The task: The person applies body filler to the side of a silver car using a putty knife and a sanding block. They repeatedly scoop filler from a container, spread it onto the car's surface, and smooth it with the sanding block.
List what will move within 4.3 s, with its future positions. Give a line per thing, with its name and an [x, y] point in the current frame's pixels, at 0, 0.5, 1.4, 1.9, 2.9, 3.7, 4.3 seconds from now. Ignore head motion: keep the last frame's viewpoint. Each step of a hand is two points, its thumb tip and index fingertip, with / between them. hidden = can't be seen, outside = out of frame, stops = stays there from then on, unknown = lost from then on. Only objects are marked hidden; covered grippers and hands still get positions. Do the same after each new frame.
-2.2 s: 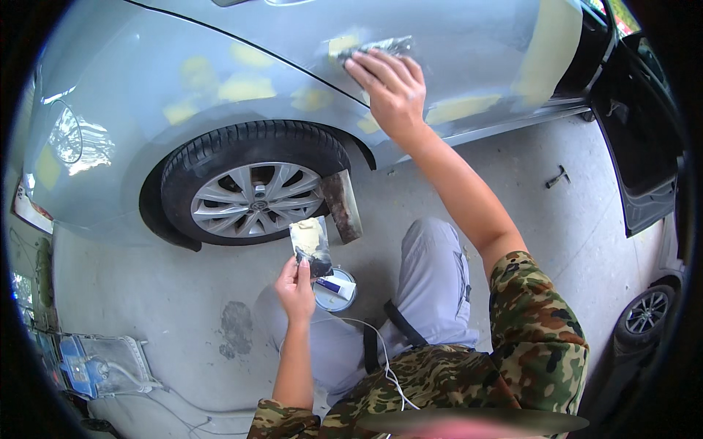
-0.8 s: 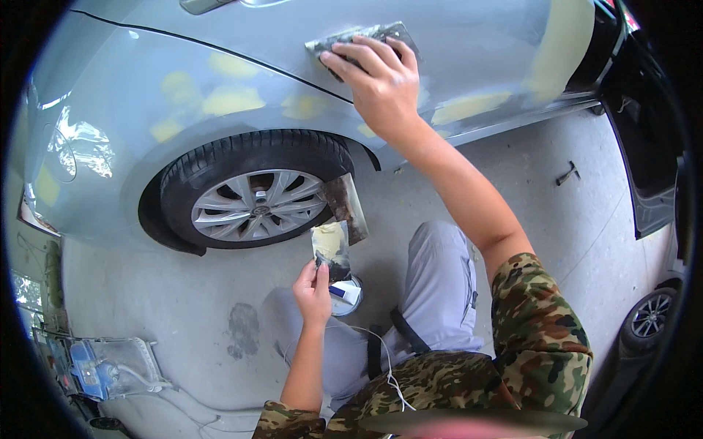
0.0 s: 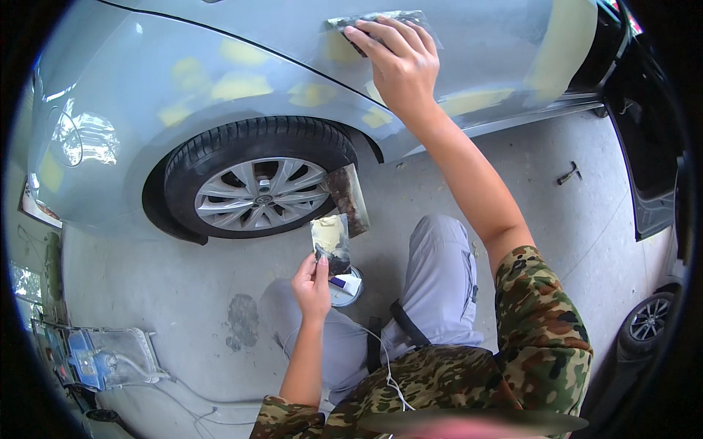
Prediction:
metal putty spreader: [382, 31] [367, 77] [368, 179] [380, 190] [436, 175] [453, 194] [453, 188]
metal plate loaded with yellow filler: [331, 243] [334, 238] [349, 218] [342, 210] [299, 250] outside outside
silver car door: [467, 46] [467, 46] [467, 46] [467, 46] [467, 46] [436, 19] [379, 21]
left hand: [323, 259]/[324, 251] [327, 254]/[328, 247] [328, 229]/[333, 219] [329, 225]/[328, 216] [289, 262]/[288, 256] outside outside
right hand: [374, 47]/[349, 34] [353, 101]/[334, 90] [377, 184]/[359, 162] [392, 194]/[379, 179] [446, 166]/[443, 159] [464, 186]/[462, 180] [462, 182]/[460, 177]

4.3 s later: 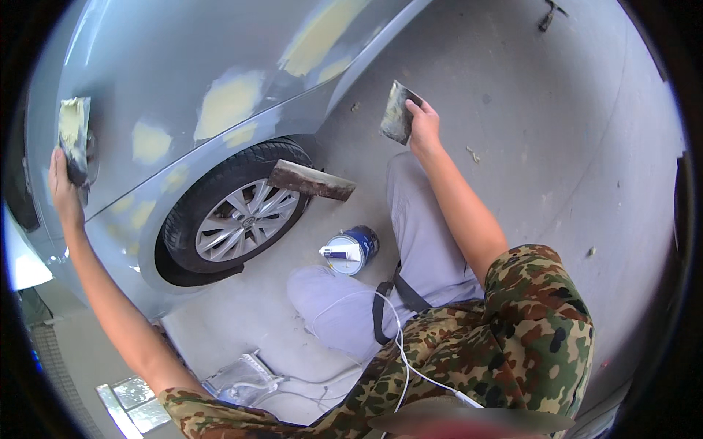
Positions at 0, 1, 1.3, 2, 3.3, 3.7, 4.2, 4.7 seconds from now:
metal putty spreader: [401, 112] [413, 112] [399, 98] [400, 84] [405, 81] [387, 78] [368, 101] [362, 118]
metal plate loaded with yellow filler: [75, 138] [52, 212] [43, 233] [37, 231] [38, 220] [35, 222] [38, 215] [40, 215]
silver car door: [187, 55] [224, 60] [242, 51] [252, 40] stops
left hand: [58, 155]/[60, 147] [46, 241]/[37, 223] [34, 255]/[34, 237] [29, 255]/[29, 232] [28, 244]/[23, 228] [29, 254]/[24, 231] [34, 251]/[26, 228] [30, 239]/[30, 224]
right hand: [406, 100]/[403, 94] [418, 100]/[415, 91] [401, 95]/[401, 85] [401, 87]/[402, 75] [405, 82]/[405, 71] [389, 84]/[387, 74] [364, 109]/[364, 95] [363, 130]/[361, 113]

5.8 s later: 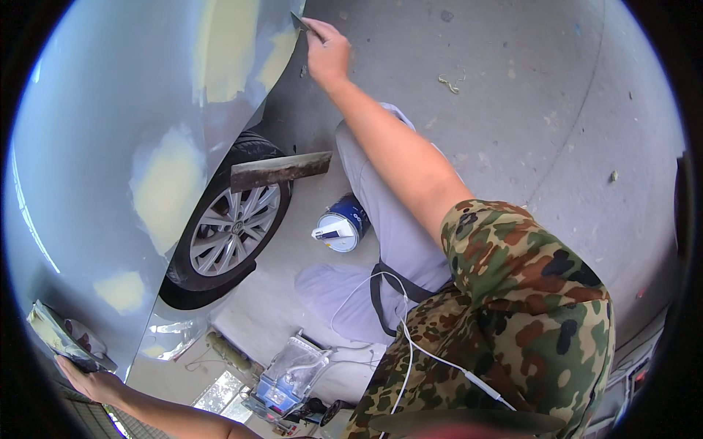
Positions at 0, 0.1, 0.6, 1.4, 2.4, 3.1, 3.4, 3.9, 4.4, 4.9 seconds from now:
metal putty spreader: [306, 27] [298, 37] [281, 76] [291, 93] [299, 67] [315, 52] [311, 41] [289, 96] [291, 78] [303, 67]
left hand: [70, 364]/[56, 348] [74, 366]/[57, 349] [78, 365]/[56, 346] [70, 359]/[54, 343] [60, 353]/[56, 341] stops
right hand: [313, 30]/[309, 19] [302, 43]/[296, 32] [282, 87]/[273, 72] [302, 107]/[300, 88] [302, 60]/[302, 50] [325, 48]/[326, 40] [314, 36]/[313, 25] [302, 88]/[298, 79] [296, 71]/[296, 60] [313, 61]/[312, 51]

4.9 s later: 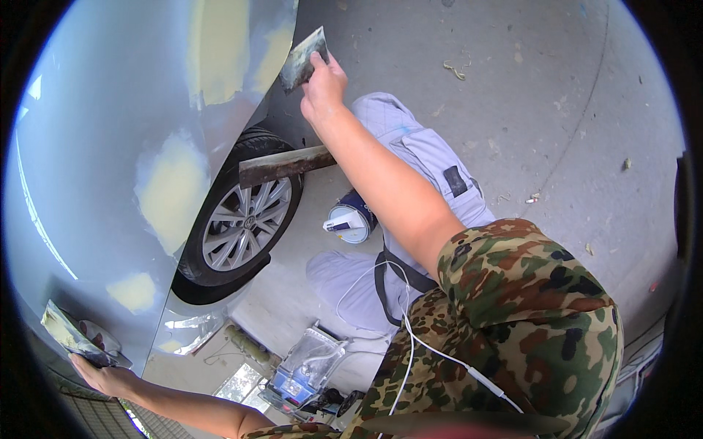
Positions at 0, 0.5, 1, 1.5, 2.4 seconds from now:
metal putty spreader: [304, 59] [277, 111] [310, 26] [293, 36] [274, 91]
left hand: [77, 353]/[71, 342] [78, 357]/[71, 346] [85, 362]/[70, 349] [84, 360]/[70, 349] [90, 363]/[68, 342]
right hand: [314, 53]/[312, 43] [287, 99]/[287, 90] [312, 26]/[307, 14] [300, 44]/[293, 33] [276, 106]/[265, 91]

